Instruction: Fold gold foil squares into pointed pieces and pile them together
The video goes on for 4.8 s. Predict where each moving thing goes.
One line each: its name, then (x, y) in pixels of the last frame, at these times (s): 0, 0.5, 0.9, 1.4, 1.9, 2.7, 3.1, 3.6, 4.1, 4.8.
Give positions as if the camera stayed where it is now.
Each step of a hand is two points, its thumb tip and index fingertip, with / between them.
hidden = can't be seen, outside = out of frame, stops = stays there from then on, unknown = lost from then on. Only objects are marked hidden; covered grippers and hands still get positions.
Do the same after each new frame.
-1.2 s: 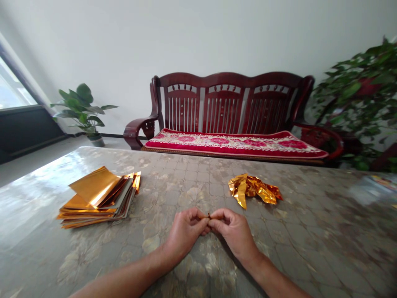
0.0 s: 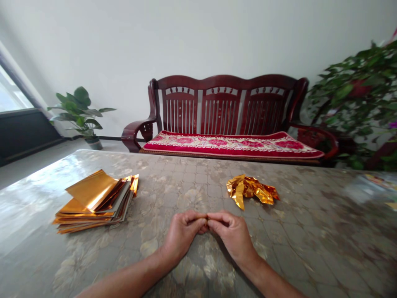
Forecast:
folded gold foil piece: (207, 219) (207, 210) (207, 212) (206, 218) (207, 218) (207, 218) (208, 219) (207, 217) (207, 215) (204, 213)
left hand: (207, 219)/(210, 221) (198, 209)/(204, 207) (198, 210)/(204, 209) (195, 220)/(202, 221) (199, 219)/(202, 223) (197, 218)/(200, 221) (196, 219)/(199, 224) (197, 218)/(198, 216) (194, 219)/(198, 207) (194, 218)/(196, 194)
right hand: (208, 220)/(205, 216) (217, 212)/(212, 209) (219, 214)/(213, 209) (218, 219)/(207, 219) (217, 222)/(212, 224) (216, 223)/(211, 224) (219, 221)/(214, 226) (217, 223)/(213, 214) (224, 224)/(214, 213) (220, 221)/(214, 222)

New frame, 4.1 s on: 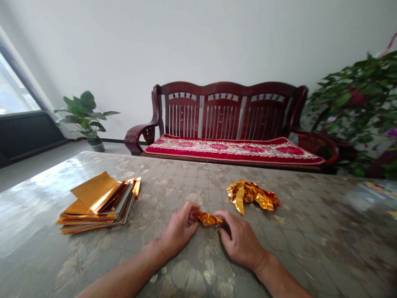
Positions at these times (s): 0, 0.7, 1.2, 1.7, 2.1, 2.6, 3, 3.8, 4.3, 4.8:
folded gold foil piece: (207, 219) (205, 219) (217, 207) (285, 196) (284, 205) (274, 204) stops
left hand: (195, 223)/(199, 211) (194, 222)/(197, 198) (193, 214)/(191, 194) (194, 215)/(195, 198) (195, 215)/(198, 201) (195, 216)/(200, 208) (197, 218)/(202, 215) (198, 219)/(202, 220) stops
right hand: (224, 228)/(214, 217) (220, 225)/(214, 226) (227, 215)/(221, 214) (281, 202)/(275, 199) (286, 218)/(279, 213) (276, 219)/(268, 215) (276, 216)/(269, 213) (275, 216)/(268, 211) (276, 213)/(268, 209) (272, 213)/(264, 208)

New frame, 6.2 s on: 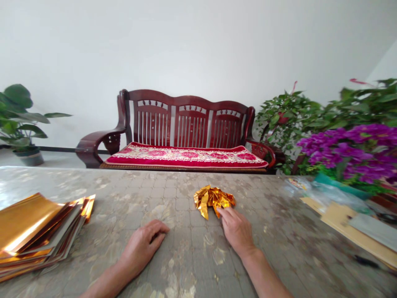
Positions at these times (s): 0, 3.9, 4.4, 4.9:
right hand: (225, 215)/(217, 209) (251, 210)/(248, 204) (249, 208)/(246, 203) (234, 213)/(228, 206)

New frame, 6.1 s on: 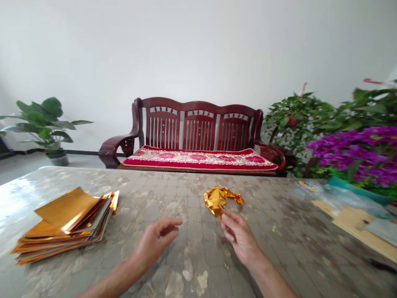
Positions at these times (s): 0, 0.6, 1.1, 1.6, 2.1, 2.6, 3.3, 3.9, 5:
folded gold foil piece: (216, 205) (204, 223) (202, 229) (202, 230) (201, 242) (205, 242) (204, 238) (204, 247) (199, 226)
left hand: (177, 231)/(182, 225) (197, 228)/(206, 215) (204, 234)/(206, 222) (205, 235)/(209, 225) (200, 222)/(206, 233) (201, 230)/(204, 234) (201, 232)/(201, 233) (201, 233)/(203, 238) (193, 220)/(189, 224)
right hand: (222, 216)/(221, 211) (210, 225)/(210, 229) (209, 224)/(206, 229) (206, 226)/(205, 232) (206, 228)/(206, 236) (206, 230)/(203, 235) (206, 231)/(202, 234) (205, 232)/(204, 233) (211, 231)/(209, 231)

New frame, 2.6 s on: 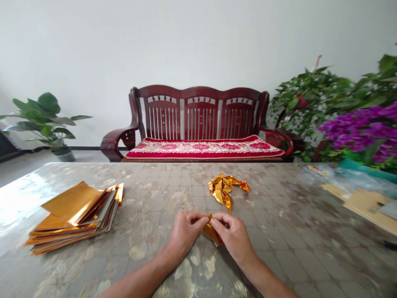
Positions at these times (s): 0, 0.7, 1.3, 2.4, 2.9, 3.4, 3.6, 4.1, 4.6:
folded gold foil piece: (211, 230) (210, 226) (211, 234) (204, 215) (207, 214) stops
left hand: (207, 218)/(210, 222) (207, 220)/(207, 222) (207, 222)/(209, 226) (198, 209)/(194, 213) (197, 213)/(196, 216) (199, 214)/(198, 217) (201, 214)/(198, 215) (199, 215)/(199, 219) (198, 212)/(199, 217)
right hand: (212, 219)/(209, 224) (212, 220)/(208, 222) (211, 220)/(210, 221) (218, 220)/(215, 219) (221, 216)/(220, 217) (222, 216)/(219, 217) (223, 216)/(219, 209) (223, 218)/(217, 216) (224, 216)/(222, 217)

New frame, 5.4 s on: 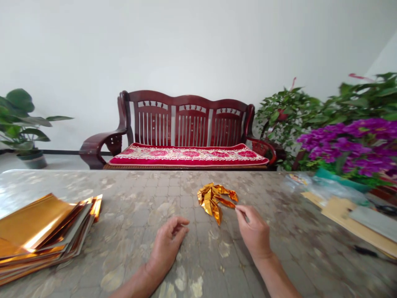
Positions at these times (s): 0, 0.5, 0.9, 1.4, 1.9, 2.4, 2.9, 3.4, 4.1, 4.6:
folded gold foil piece: (227, 204) (205, 218) (196, 225) (197, 227) (198, 229) (196, 228) (196, 229) (196, 231) (197, 230) (198, 228)
left hand: (187, 228)/(188, 225) (185, 229)/(194, 215) (185, 226)/(192, 222) (185, 227)/(193, 227) (189, 230)/(195, 234) (188, 227)/(192, 228) (186, 229)/(192, 228) (188, 231)/(192, 235) (189, 235)/(196, 227) (192, 227)/(193, 217)
right hand: (238, 210)/(234, 208) (220, 226)/(214, 224) (215, 231)/(203, 227) (213, 235)/(202, 234) (210, 236)/(201, 241) (211, 234)/(200, 235) (209, 235)/(201, 236) (208, 235)/(202, 239) (209, 230)/(204, 234) (210, 227)/(205, 229)

